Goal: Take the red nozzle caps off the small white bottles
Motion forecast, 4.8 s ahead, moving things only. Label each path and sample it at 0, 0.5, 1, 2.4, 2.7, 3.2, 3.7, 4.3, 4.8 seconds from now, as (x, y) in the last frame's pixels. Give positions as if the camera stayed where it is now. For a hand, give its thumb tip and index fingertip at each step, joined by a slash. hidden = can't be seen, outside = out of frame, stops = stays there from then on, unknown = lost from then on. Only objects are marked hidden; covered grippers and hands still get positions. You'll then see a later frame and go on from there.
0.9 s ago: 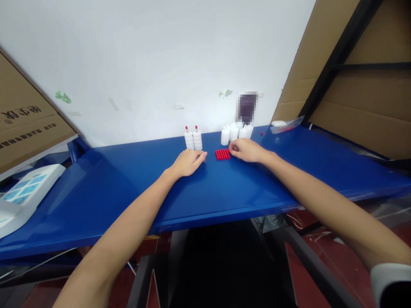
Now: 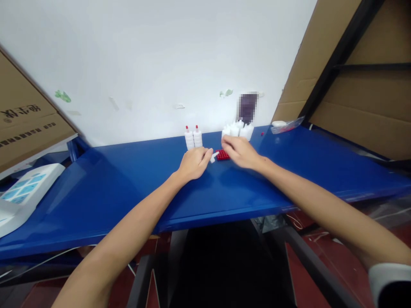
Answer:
small white bottle: (212, 157) (209, 157) (201, 149) (207, 163) (206, 158) (209, 159) (202, 154) (201, 155) (198, 154)
red nozzle cap: hidden hidden hidden hidden (212, 153) hidden hidden (236, 147) (234, 147)
left hand: (212, 149)/(207, 161) (210, 149)/(206, 161) (206, 145)/(202, 158) (213, 165)/(217, 150) (211, 161)/(215, 155) (215, 160)/(214, 160) (209, 151)/(208, 160) (205, 148)/(203, 161) (202, 145)/(202, 157)
right hand: (224, 146)/(225, 152) (214, 157)/(216, 160) (242, 133)/(242, 139) (208, 161)/(210, 163) (210, 157)/(217, 160) (211, 151)/(221, 161) (228, 143)/(236, 152) (234, 153)/(236, 152) (232, 149)/(235, 149)

